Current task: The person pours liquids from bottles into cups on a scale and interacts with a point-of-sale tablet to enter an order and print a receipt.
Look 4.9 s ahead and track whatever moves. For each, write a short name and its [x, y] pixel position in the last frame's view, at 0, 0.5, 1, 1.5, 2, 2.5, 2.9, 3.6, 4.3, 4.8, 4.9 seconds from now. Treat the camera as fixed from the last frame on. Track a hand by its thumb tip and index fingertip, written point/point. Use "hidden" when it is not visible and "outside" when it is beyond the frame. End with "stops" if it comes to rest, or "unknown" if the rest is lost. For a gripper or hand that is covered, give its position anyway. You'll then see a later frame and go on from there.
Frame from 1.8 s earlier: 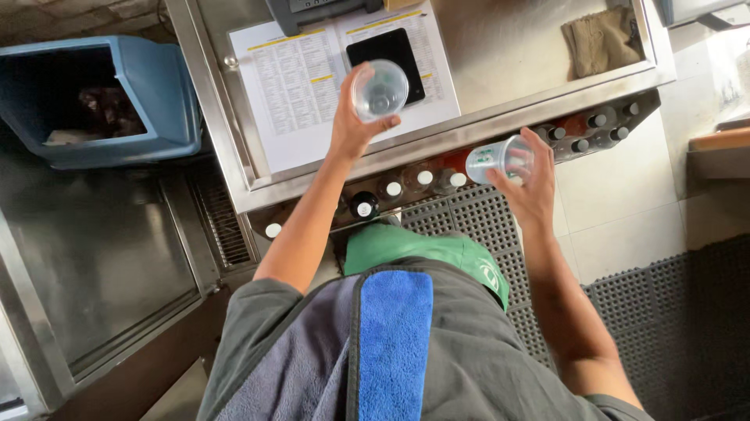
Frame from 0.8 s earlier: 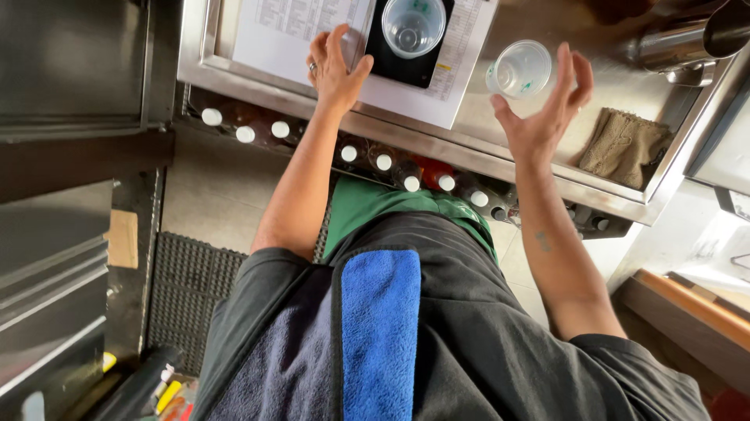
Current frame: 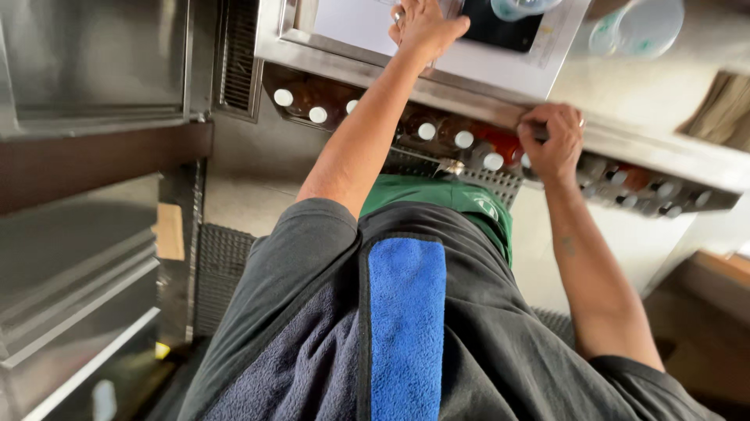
glass bottle of brown syrup: [354, 112] [354, 112] [354, 111] [354, 111] [351, 79] [446, 99] [575, 50] [623, 42] [621, 63] [626, 30] [635, 30]
white bottle cap: [353, 106] [353, 105] [353, 103] [353, 101] outside outside outside outside outside hidden hidden
right hand: [523, 122]/[527, 117] [520, 118]/[524, 109] [518, 119]/[521, 112] [521, 121]/[522, 115] [484, 105]/[505, 76] [427, 163]/[431, 66] [575, 83]/outside [598, 86]/outside [601, 105]/outside [609, 86]/outside [621, 82]/outside

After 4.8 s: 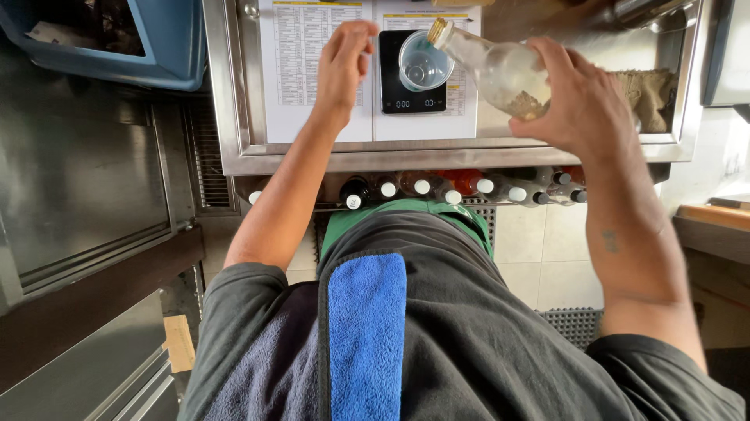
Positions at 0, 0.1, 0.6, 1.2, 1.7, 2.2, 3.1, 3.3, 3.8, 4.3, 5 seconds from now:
glass bottle of brown syrup: [516, 80] [523, 77] [548, 83] [551, 86] [551, 87] [550, 89] [545, 90] [544, 91] [535, 89] stops
left hand: [363, 33]/[379, 35] [351, 49]/[364, 54] [330, 90]/[342, 99] [332, 90]/[344, 99] [331, 89]/[343, 99] [332, 89]/[344, 100] [332, 89]/[343, 99] [331, 90]/[343, 99] [330, 89]/[343, 99] [330, 89]/[343, 99] [325, 98]/[340, 98]
right hand: [513, 131]/[536, 42] [522, 126]/[540, 35] [532, 128]/[542, 33] [535, 127]/[544, 32] [534, 127]/[543, 29] [539, 127]/[546, 37] [534, 128]/[540, 34] [533, 128]/[539, 35] [527, 133]/[545, 42] stops

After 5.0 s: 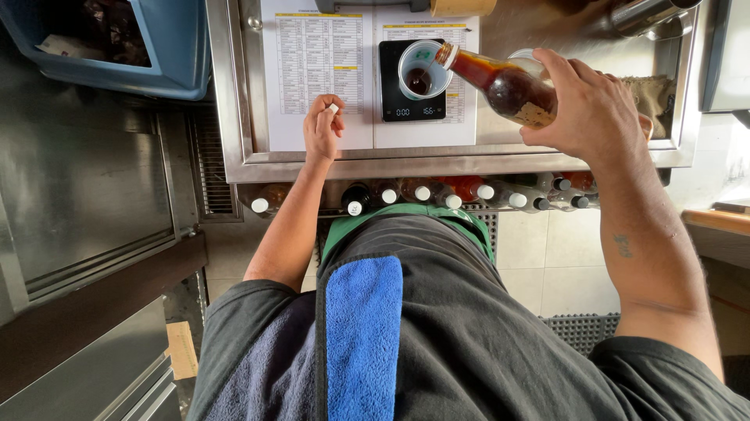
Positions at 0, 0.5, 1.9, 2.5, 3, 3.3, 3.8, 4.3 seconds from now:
glass bottle of brown syrup: [532, 99] [533, 101] [531, 100] [518, 105] [497, 103] [495, 103] [489, 114] [430, 125]
white bottle cap: [333, 109] [331, 101] [348, 89] [438, 55] [443, 47] [451, 46] [474, 58] [408, 72]
left hand: [326, 107]/[342, 106] [330, 96]/[340, 95] [367, 86]/[360, 68] [439, 69]/[442, 40] [452, 43]/[442, 46] [455, 45]/[458, 36] [460, 66]/[490, 29] [421, 85]/[432, 63]
right hand: [525, 140]/[543, 52] [526, 142]/[544, 55] [526, 142]/[545, 53] [512, 152]/[533, 70] [489, 146]/[520, 69] [488, 146]/[522, 71] [467, 150]/[504, 80] [422, 172]/[424, 99]

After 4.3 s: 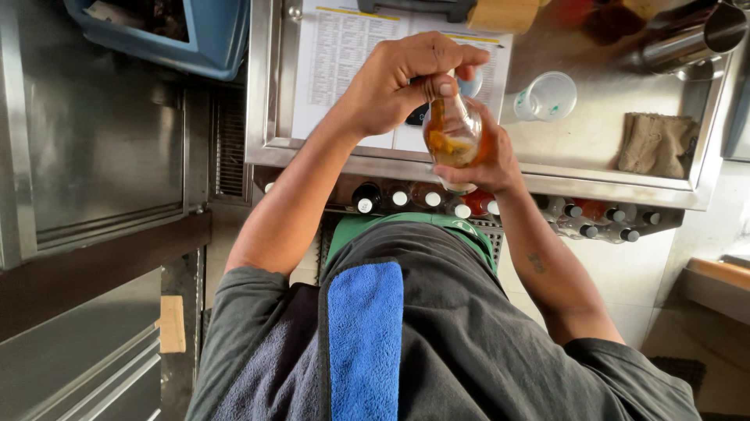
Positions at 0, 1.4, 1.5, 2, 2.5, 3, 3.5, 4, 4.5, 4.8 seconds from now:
glass bottle of brown syrup: [454, 134] [337, 192] [335, 192] [334, 198] stops
white bottle cap: [443, 77] [322, 196] [323, 194] [331, 191] stops
white squeeze bottle with yellow nozzle: hidden outside outside [479, 93] [309, 155] [243, 167] [166, 183] [152, 192] [139, 180] [217, 151]
left hand: [454, 91]/[467, 72] [330, 192]/[327, 188] [338, 190]/[335, 187] [347, 181]/[337, 172] [344, 189]/[300, 130] [286, 182]/[233, 148] [197, 197]/[136, 190] [177, 205]/[125, 188] [186, 201]/[164, 153] [242, 170]/[177, 146]
right hand: [439, 178]/[451, 108] outside outside [446, 130]/[484, 49] [294, 209]/[277, 107] [209, 162]/[201, 151] [134, 84]/[139, 89] [133, 157]/[123, 148] [113, 192]/[75, 158] [192, 199]/[181, 145]

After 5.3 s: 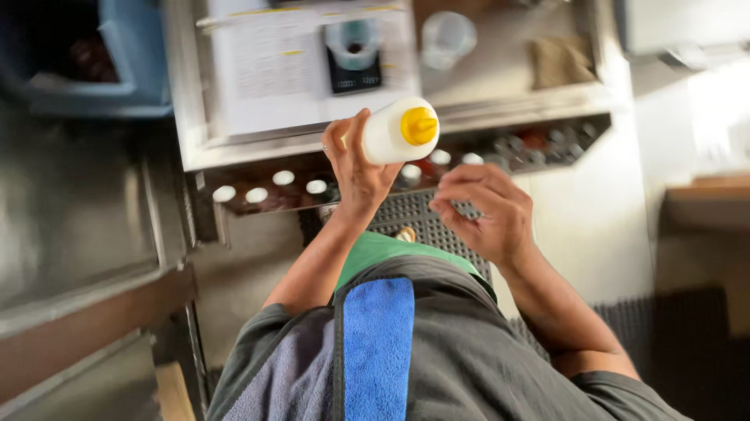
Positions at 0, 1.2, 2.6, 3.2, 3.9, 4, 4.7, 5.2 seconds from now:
white squeeze bottle with yellow nozzle: [394, 133] outside outside outside outside outside outside outside
left hand: [409, 150]/[366, 114] outside outside outside outside outside outside outside
right hand: [434, 200]/[441, 188] outside outside outside outside outside outside outside

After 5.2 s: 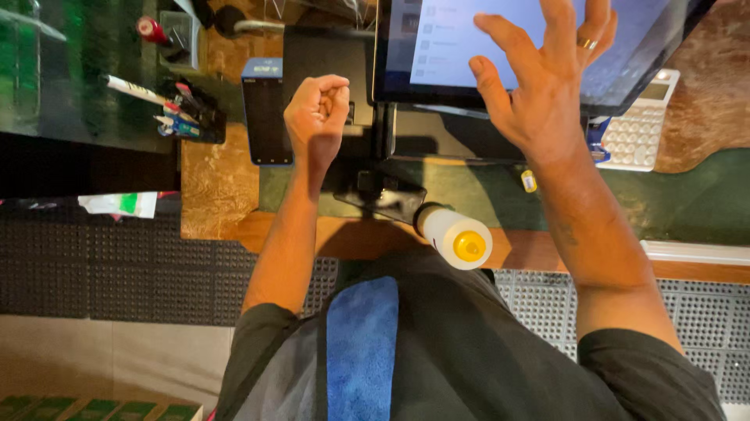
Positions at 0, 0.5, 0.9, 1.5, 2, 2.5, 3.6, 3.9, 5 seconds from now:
right hand: [472, 65]/[483, 30] [477, 74]/[479, 45] [479, 81]/[482, 54] [503, 52]/[509, 13] [496, 50]/[508, 19] [503, 51]/[511, 18] [469, 78]/[472, 44] [478, 70]/[486, 29] [475, 100]/[481, 56]

